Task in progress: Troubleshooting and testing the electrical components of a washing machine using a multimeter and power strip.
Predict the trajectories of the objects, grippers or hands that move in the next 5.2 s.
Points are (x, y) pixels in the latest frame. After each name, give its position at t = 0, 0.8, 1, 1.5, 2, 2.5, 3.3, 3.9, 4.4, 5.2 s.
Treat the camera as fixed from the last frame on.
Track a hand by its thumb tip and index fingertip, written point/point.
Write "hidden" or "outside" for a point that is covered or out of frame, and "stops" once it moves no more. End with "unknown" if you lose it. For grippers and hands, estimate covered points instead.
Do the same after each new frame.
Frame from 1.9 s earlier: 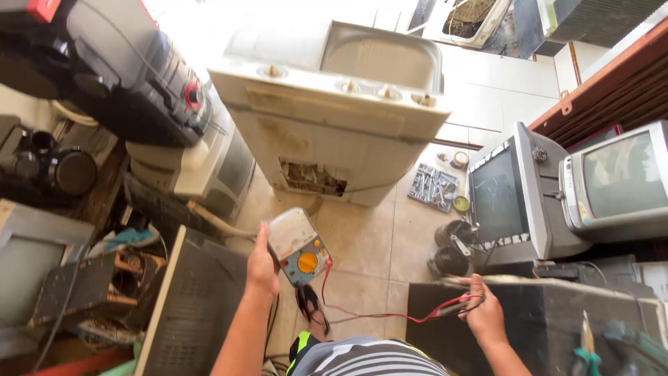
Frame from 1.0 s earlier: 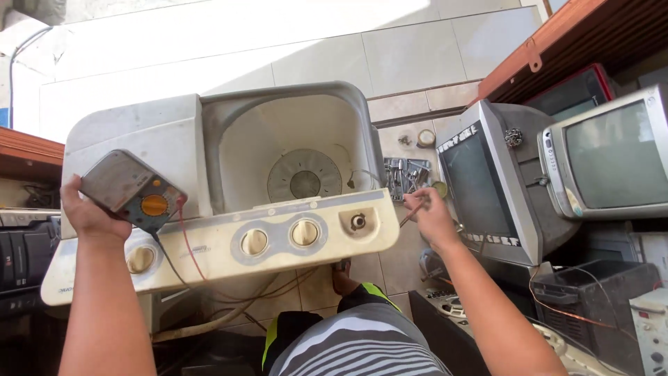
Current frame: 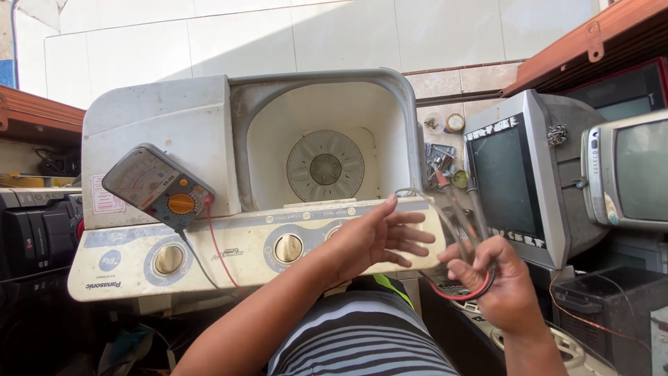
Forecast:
red and black test probes: (467, 228) (450, 271) (429, 273) (421, 265) (428, 265) (298, 310) (281, 317) (282, 321) (281, 322) (251, 324)
power plug with cord: hidden (126, 99) (110, 74) (120, 85) (246, 217) (246, 290) (238, 320) (246, 322) (245, 326) (226, 320)
left hand: (393, 197)/(428, 221) (167, 110)/(207, 99) (144, 76)/(181, 77) (148, 83)/(173, 89) (256, 236)/(275, 205) (240, 299)/(254, 263) (242, 327)/(238, 309) (253, 333)/(251, 326) (256, 335)/(252, 334) (239, 323)/(235, 326)
right hand: (455, 268)/(475, 270) (451, 299)/(476, 305) (427, 311)/(455, 312) (411, 303)/(439, 301) (400, 296)/(392, 268) (305, 338)/(296, 327) (290, 336)/(286, 336) (298, 326)/(291, 312) (295, 330)/(287, 315) (349, 259)/(335, 249)

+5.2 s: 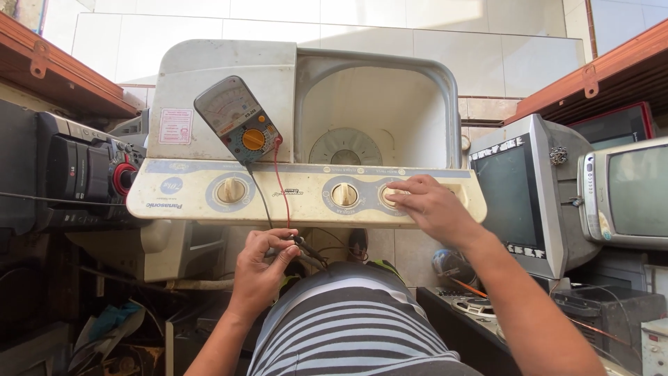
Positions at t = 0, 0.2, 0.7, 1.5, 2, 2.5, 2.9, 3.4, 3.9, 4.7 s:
red and black test probes: (307, 251) (306, 252) (304, 256) (310, 254) (310, 255) (309, 259) (305, 260) (306, 261) (301, 265) (296, 270)
power plug with cord: (284, 243) (282, 246) (280, 250) (285, 248) (286, 249) (285, 253) (282, 255) (283, 257) (276, 262) (272, 267)
left hand: (296, 248)/(292, 251) (294, 250)/(290, 253) (292, 253)/(287, 256) (298, 251)/(294, 254) (298, 253)/(296, 255) (297, 252)/(294, 255) (296, 253)/(293, 256) (295, 255)/(292, 259) (291, 261)/(288, 263) (286, 265)/(282, 267)
right hand: (397, 206)/(384, 197) (401, 202)/(384, 195) (393, 198)/(388, 194) (389, 193)/(407, 200) (355, 202)/(338, 186) (344, 200)/(345, 189) (340, 200)/(343, 188) (340, 186)/(370, 194) (341, 196)/(355, 190) (342, 200)/(342, 188)

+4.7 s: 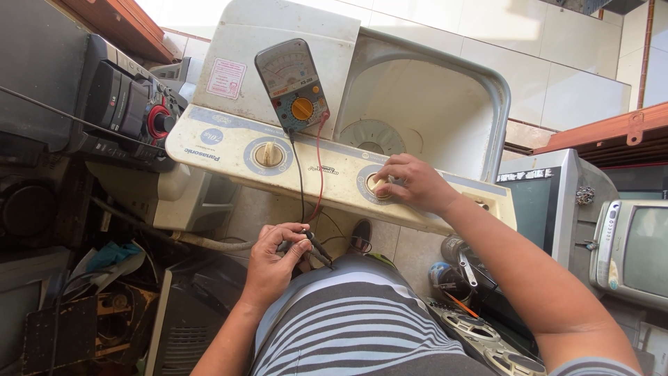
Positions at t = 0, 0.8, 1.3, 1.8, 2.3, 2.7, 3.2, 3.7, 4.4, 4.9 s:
red and black test probes: (318, 249) (297, 251) (281, 253) (291, 252) (308, 243) (321, 243) (322, 242) (325, 244) (322, 250) (323, 252)
power plug with cord: (295, 239) (271, 243) (258, 246) (270, 241) (284, 234) (299, 229) (301, 229) (305, 229) (302, 236) (302, 239)
left hand: (310, 241)/(305, 242) (288, 243)/(283, 245) (273, 243)/(269, 246) (283, 241)/(280, 243) (298, 235)/(296, 235) (312, 230)/(308, 231) (314, 230)/(311, 232) (318, 232)/(315, 234) (317, 238)/(313, 240) (316, 239)/(312, 242)
right hand: (375, 190)/(376, 179) (369, 180)/(397, 177) (376, 184)/(393, 184) (378, 185)/(387, 168) (407, 161)/(404, 152) (423, 202)/(424, 193) (430, 180)/(447, 194) (418, 188)/(441, 207) (430, 207)/(419, 190) (417, 196)/(429, 187)

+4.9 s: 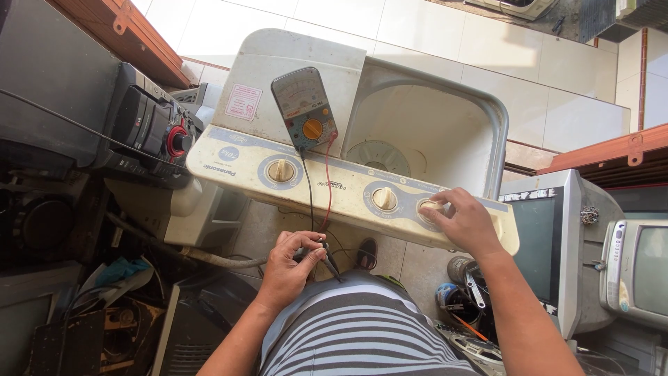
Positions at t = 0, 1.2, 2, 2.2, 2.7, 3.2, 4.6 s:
red and black test probes: (331, 262) (333, 266) (317, 271) (306, 266) (414, 267) (455, 279) (345, 235)
power plug with cord: (311, 249) (314, 249) (297, 256) (283, 254) (265, 280) (311, 323) (359, 240)
left hand: (325, 249)/(320, 252) (328, 252)/(324, 254) (311, 252)/(309, 257) (287, 249)/(289, 249) (267, 281)/(263, 274) (291, 329)/(292, 310) (350, 268)/(348, 254)
right hand: (421, 210)/(432, 202) (420, 199)/(444, 220) (426, 196)/(452, 211) (346, 261)/(339, 223) (423, 282)/(416, 278) (462, 295)/(447, 291) (344, 246)/(342, 239)

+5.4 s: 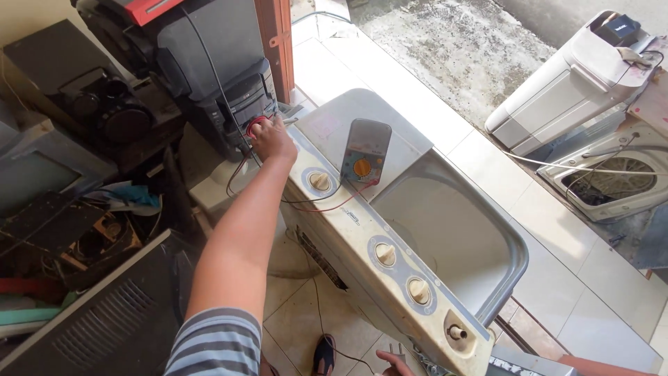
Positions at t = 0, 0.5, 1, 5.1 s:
power plug with cord: (377, 323) (393, 353) (385, 358) (222, 351)
left hand: (283, 139)/(279, 123) (270, 109)/(272, 98) (361, 197)/(373, 196) outside

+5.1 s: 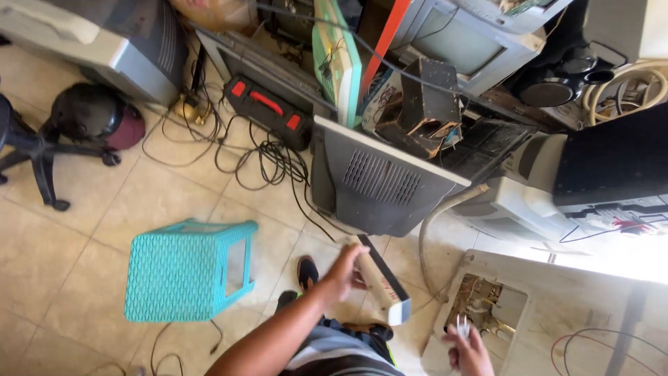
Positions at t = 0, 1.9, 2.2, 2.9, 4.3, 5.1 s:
power plug with cord: (462, 331) hidden (345, 271) hidden hidden hidden
power strip: (380, 280) hidden (338, 280) (348, 296) (400, 324) hidden
coiled black extension cable: (273, 163) (273, 163) (273, 163) (268, 164) (493, 239) outside
left hand: (364, 248)/(366, 255) (272, 219)/(261, 223) (281, 189)/(271, 188) (250, 157)/(251, 155) (480, 216)/(483, 218) outside

